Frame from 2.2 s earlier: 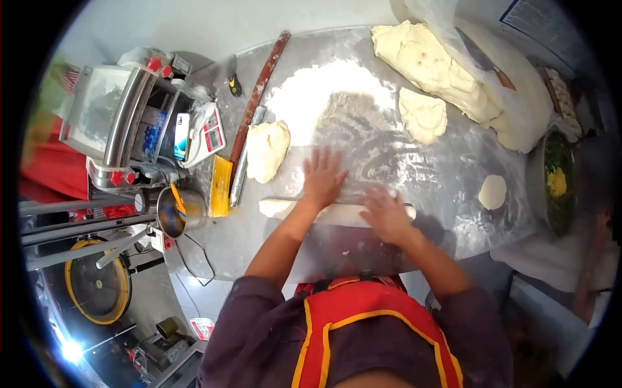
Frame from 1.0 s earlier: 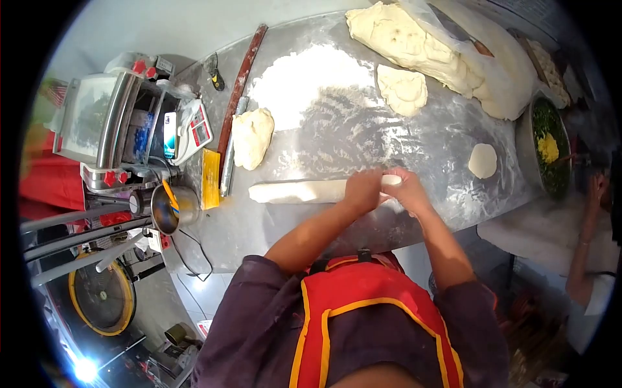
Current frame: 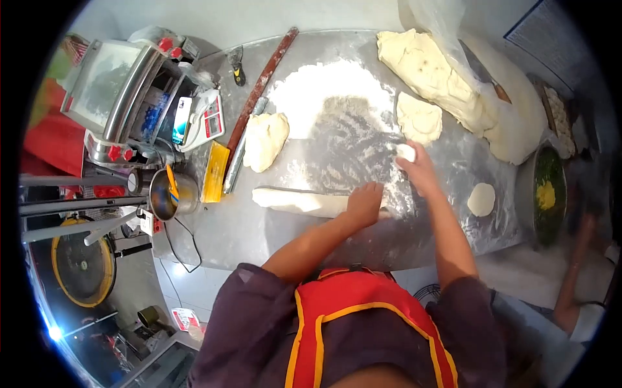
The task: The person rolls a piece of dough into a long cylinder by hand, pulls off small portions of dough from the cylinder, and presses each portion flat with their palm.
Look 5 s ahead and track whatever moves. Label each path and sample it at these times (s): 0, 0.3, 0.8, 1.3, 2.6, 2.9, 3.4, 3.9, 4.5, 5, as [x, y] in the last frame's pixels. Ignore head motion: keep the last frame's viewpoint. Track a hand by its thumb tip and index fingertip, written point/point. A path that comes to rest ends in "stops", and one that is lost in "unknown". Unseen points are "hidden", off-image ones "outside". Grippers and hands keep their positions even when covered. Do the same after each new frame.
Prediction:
long dough cylinder: [321, 204] [318, 203] [318, 204] [313, 204] [303, 204] [301, 201] [296, 199] [298, 202] [292, 199] [287, 199]
small dough portion: [405, 152] [385, 144] [369, 152] stops
small dough portion: hidden hidden hidden [385, 212] [398, 172] stops
small dough portion: hidden hidden hidden hidden [367, 203] [382, 177] [390, 147] stops
small dough portion: hidden hidden hidden hidden hidden hidden hidden [349, 203] [375, 174] [373, 179]
left hand: [387, 210]/[378, 193] [366, 211]/[360, 195] [372, 217]/[368, 200] [370, 208]/[365, 207] [353, 215]/[349, 210] [355, 200]/[343, 193] [341, 209]/[334, 188] [342, 210]/[336, 203] [341, 208]/[330, 185] [327, 213]/[324, 190]
right hand: [398, 158]/[406, 144] [387, 153]/[391, 134] [365, 213]/[368, 201] [376, 212]/[377, 199] [354, 209]/[356, 200] [366, 185]/[370, 171] [349, 184]/[358, 166] [337, 207]/[339, 196] [369, 181]/[379, 168] [316, 205]/[324, 190]

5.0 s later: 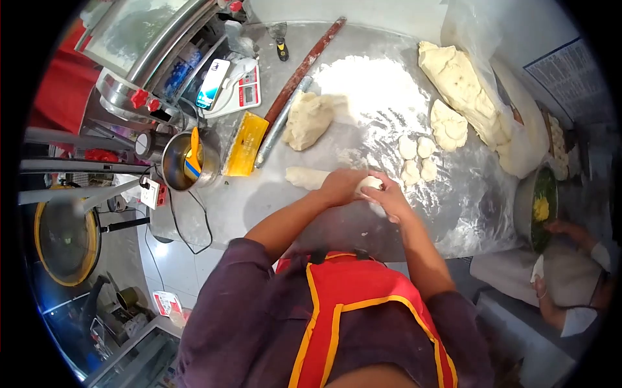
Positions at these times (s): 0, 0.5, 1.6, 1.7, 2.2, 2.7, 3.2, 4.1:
long dough cylinder: [328, 180] [326, 184] [318, 179] [317, 179] [308, 175] [321, 178] [303, 177] [316, 173]
small dough portion: hidden [375, 187] [383, 144] stops
small dough portion: hidden hidden [360, 180] [361, 182] [382, 187] [383, 179] [385, 172] [385, 172]
small dough portion: hidden hidden hidden hidden hidden hidden [349, 177] [360, 143]
left hand: [367, 199]/[365, 177] [367, 198]/[357, 191] [359, 192]/[353, 177] [359, 190]/[353, 179] [355, 181]/[342, 172] [337, 191]/[333, 170] [341, 189]/[334, 180] [328, 185]/[322, 166]
right hand: [363, 190]/[366, 176] [364, 191]/[366, 182] [352, 188]/[354, 177] [354, 186]/[355, 177] [374, 189]/[377, 176] [357, 179]/[372, 159] [336, 185]/[339, 175] [346, 152]/[356, 129]

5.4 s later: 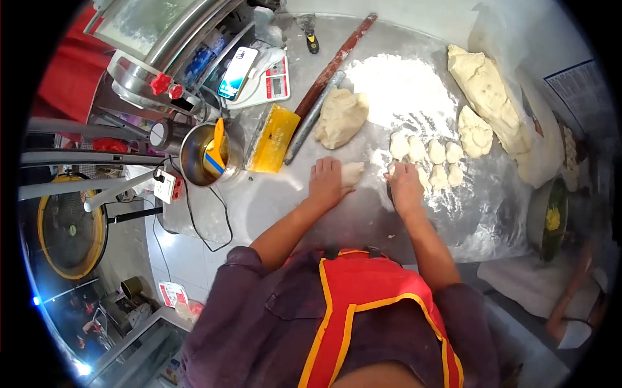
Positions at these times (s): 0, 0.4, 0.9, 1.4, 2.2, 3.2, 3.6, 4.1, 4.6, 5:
long dough cylinder: [348, 174] [368, 181] [354, 176] [342, 172] [373, 180] [374, 190] [361, 188] [344, 185] [337, 174] [370, 185]
small dough portion: hidden hidden [375, 184] [380, 150] stops
small dough portion: hidden hidden hidden hidden hidden hidden [381, 193] [401, 185] [380, 172] [380, 172]
left hand: [351, 188]/[341, 167] [369, 197]/[365, 176] [362, 194]/[356, 192] [359, 181]/[344, 172] [378, 201]/[385, 177] [372, 199]/[367, 188] [364, 200]/[360, 200] [358, 197]/[347, 194] [336, 166]/[341, 164] [373, 197]/[370, 191]
right hand: [385, 180]/[398, 164] [362, 187]/[362, 174] [366, 188]/[365, 182] [376, 159]/[383, 140] [370, 192]/[373, 169] [370, 194]/[371, 186] [371, 198]/[372, 191] [395, 193]/[404, 173] [398, 166]/[407, 153] [417, 194]/[420, 188]

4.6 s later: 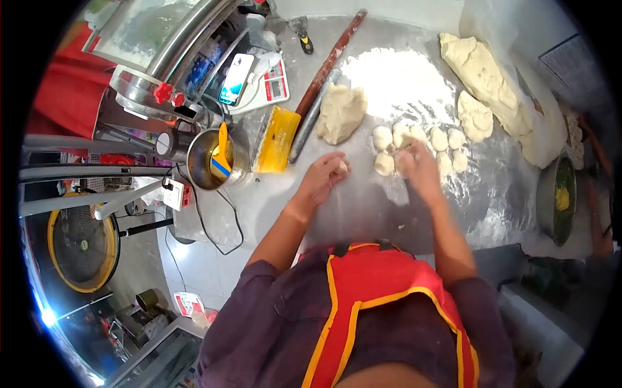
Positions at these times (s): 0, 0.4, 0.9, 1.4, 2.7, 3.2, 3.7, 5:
long dough cylinder: [341, 168] [374, 175] [418, 185] hidden [415, 193] [409, 183] [405, 177] [394, 173]
left hand: [339, 159]/[344, 157] [378, 188]/[375, 182] [418, 177]/[421, 178] [440, 178]/[453, 186] [421, 195]/[418, 200] [413, 182]/[411, 181] [411, 176]/[406, 178] [400, 171]/[399, 177]
right hand: [400, 155]/[408, 141] [422, 181]/[425, 175] [434, 160]/[433, 150] [457, 172]/[442, 164] [466, 135]/[464, 135] [449, 134]/[448, 133] [418, 132]/[418, 132] [415, 129]/[411, 125]

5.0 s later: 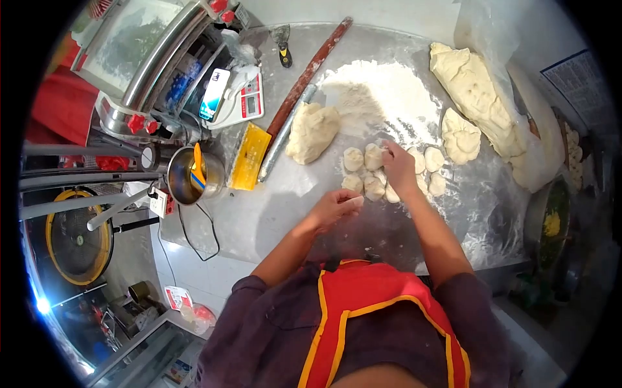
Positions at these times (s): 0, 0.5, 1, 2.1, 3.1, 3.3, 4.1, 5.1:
long dough cylinder: [356, 201] [366, 200] [365, 235] [400, 213] hidden hidden hidden hidden
left hand: [361, 199]/[361, 204] [363, 200]/[365, 199] [370, 236]/[370, 236] [398, 209]/[397, 211] [405, 186]/[402, 183] [409, 178]/[406, 175] [441, 161]/[437, 158] [409, 132]/[413, 122]
right hand: [386, 153]/[383, 148] [372, 203]/[371, 191] [415, 202]/[414, 197] [395, 216]/[396, 207] [440, 183]/[442, 181] [449, 188]/[452, 181] [443, 174]/[452, 163] [454, 202]/[459, 193]

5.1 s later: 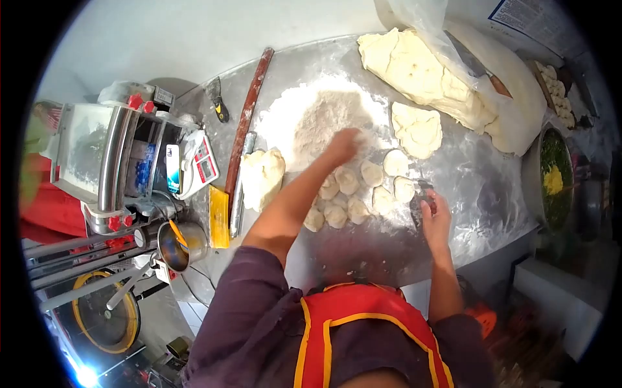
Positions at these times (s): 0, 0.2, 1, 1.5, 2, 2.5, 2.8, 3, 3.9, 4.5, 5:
left hand: [356, 145]/[359, 132] [374, 165]/[379, 159] [353, 188]/[359, 181] [335, 221]/[344, 219] [336, 148]/[332, 134] [308, 218]/[311, 211] [297, 195]/[301, 190] [317, 193]/[319, 189] [335, 184]/[326, 159] [351, 190]/[331, 164] [339, 200]/[320, 175]
right hand: [424, 204]/[428, 192] [424, 209]/[428, 197] [417, 225]/[419, 213] [415, 228]/[417, 217] [417, 223]/[419, 212] [406, 224]/[407, 213] [409, 226]/[410, 215] [410, 227]/[411, 217] [388, 177]/[393, 153] [359, 184]/[364, 156] [347, 192]/[353, 164]

